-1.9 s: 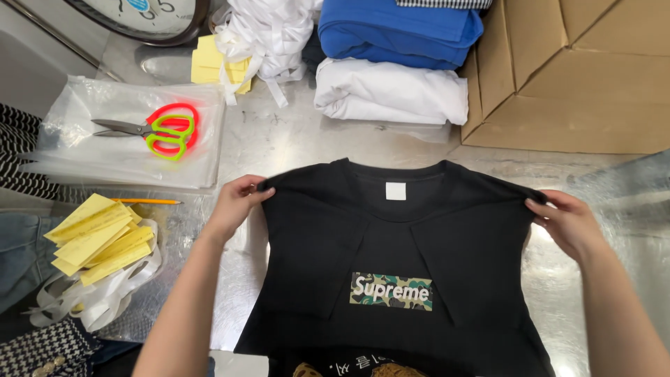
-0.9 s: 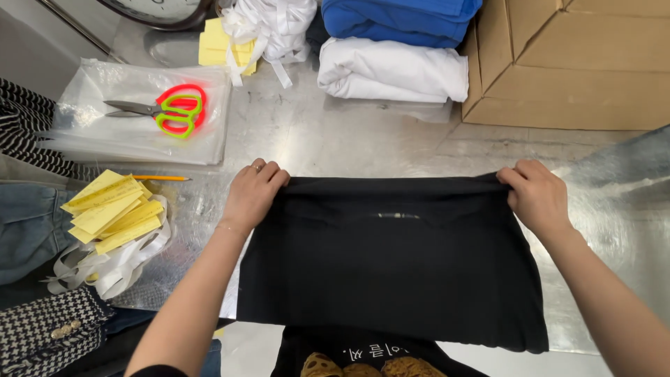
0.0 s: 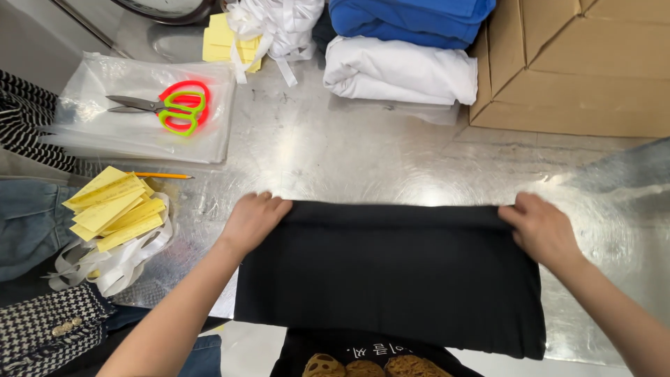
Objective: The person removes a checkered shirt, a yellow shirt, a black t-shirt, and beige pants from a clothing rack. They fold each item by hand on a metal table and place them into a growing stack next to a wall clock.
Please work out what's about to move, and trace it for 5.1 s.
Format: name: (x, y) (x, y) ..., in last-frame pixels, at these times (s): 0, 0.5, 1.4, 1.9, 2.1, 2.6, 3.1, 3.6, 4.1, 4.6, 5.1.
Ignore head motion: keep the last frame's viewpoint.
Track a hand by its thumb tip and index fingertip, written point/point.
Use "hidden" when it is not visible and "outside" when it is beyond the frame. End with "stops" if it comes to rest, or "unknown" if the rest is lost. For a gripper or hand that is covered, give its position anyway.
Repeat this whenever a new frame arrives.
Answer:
black Supreme t-shirt: (389, 272) (388, 274) (384, 286) (382, 294) (382, 293) (376, 291) (372, 290) (373, 283) (373, 280) (373, 278) (377, 274)
left hand: (267, 212)/(280, 210) (287, 234)/(276, 205) (279, 260)/(269, 238) (277, 279)/(261, 271) (277, 275)/(271, 229) (269, 263)/(280, 241) (266, 271)/(260, 249) (262, 237)/(287, 215) (273, 244)/(276, 216) (221, 259)/(258, 239) (270, 242)/(287, 215)
right hand: (524, 224)/(507, 215) (492, 247)/(494, 200) (494, 258)/(488, 233) (514, 311)/(512, 288) (501, 302)/(479, 246) (486, 284)/(476, 254) (502, 263)/(498, 234) (503, 260)/(503, 234) (493, 275)/(486, 235) (498, 289)/(500, 257) (501, 278)/(491, 232)

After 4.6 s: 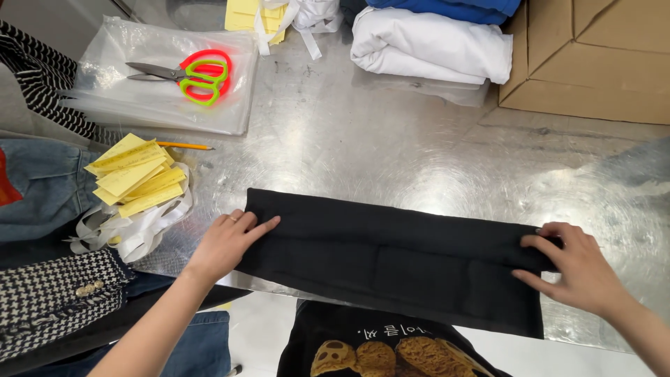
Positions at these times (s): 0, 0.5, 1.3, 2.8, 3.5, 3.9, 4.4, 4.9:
black Supreme t-shirt: (392, 260) (395, 257) (391, 246) (408, 234) (456, 232) (441, 229) outside outside
left hand: (239, 234)/(276, 216) (288, 220)/(306, 193) (294, 208)/(317, 174) (343, 210)/(356, 193) (396, 242)/(379, 216) (406, 228)/(378, 228) outside outside
right hand: (519, 276)/(523, 245) (521, 266)/(514, 219) (508, 264)/(507, 225) (380, 230)/(354, 231) (480, 263)/(472, 265) (501, 195)/(497, 216) outside outside

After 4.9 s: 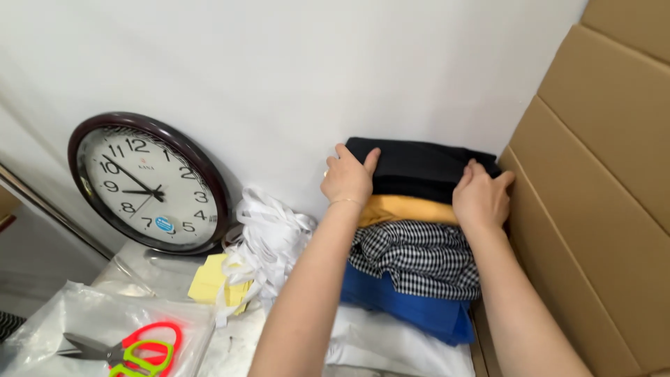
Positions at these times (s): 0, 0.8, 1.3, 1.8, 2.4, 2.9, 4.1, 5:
black Supreme t-shirt: (421, 170) (424, 183) stops
left hand: (378, 149)/(345, 155) outside outside outside outside unknown
right hand: (469, 169)/(471, 165) outside unknown

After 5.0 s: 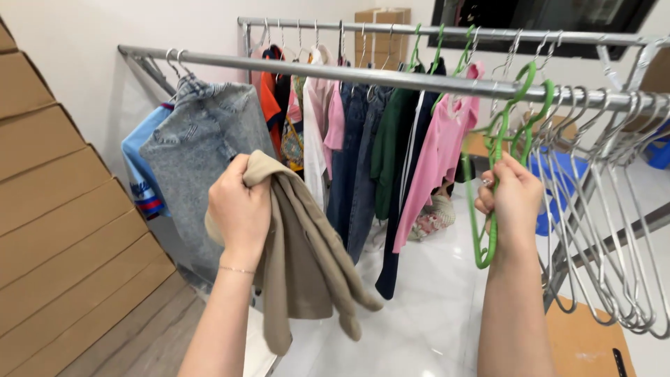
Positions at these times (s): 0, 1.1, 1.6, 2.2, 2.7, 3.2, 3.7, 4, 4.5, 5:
beige pants: (298, 251) outside outside outside outside outside outside outside outside outside
left hand: (262, 167)/(259, 173) outside outside outside outside outside outside outside outside outside
right hand: (501, 162)/(500, 148) (229, 287)/(201, 286) (154, 268)/(105, 273) (236, 343)/(246, 329) (181, 355)/(213, 331) (194, 367)/(224, 359) (241, 368)/(249, 368) (233, 376)/(255, 347) outside outside

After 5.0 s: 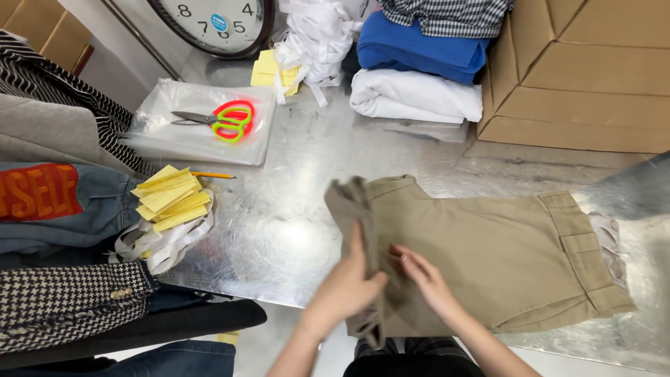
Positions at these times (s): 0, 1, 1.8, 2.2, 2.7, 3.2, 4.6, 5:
beige pants: (461, 262) (436, 257) (463, 256) (471, 257) (486, 254) (476, 248) (465, 215) (461, 199)
left hand: (376, 275)/(355, 219) (319, 280)/(294, 264) (372, 292)/(344, 283) (393, 305)/(371, 271) (384, 252)/(393, 219) (378, 216)/(391, 210) (422, 262)/(426, 244) (437, 216)/(417, 211)
right hand: (402, 262)/(391, 249) (309, 253)/(319, 227) (370, 226)/(385, 211) (349, 224)/(376, 205) (405, 228)/(413, 213) (421, 294)/(428, 254) (490, 276)/(476, 251) (480, 271)/(475, 237)

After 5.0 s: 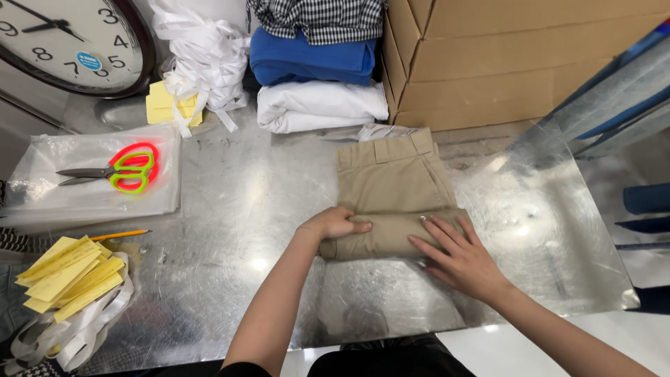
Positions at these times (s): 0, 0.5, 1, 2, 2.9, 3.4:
beige pants: (393, 201) (401, 213) (414, 234) (415, 180) outside outside
left hand: (373, 225)/(356, 221) (363, 256)/(376, 222) (393, 252)/(381, 216) (417, 186)/(398, 140) (264, 22)/(262, 16) outside
right hand: (426, 268)/(411, 238) (422, 241)/(415, 230) (417, 278)/(414, 230) (439, 224)/(444, 161) (316, 24)/outside outside

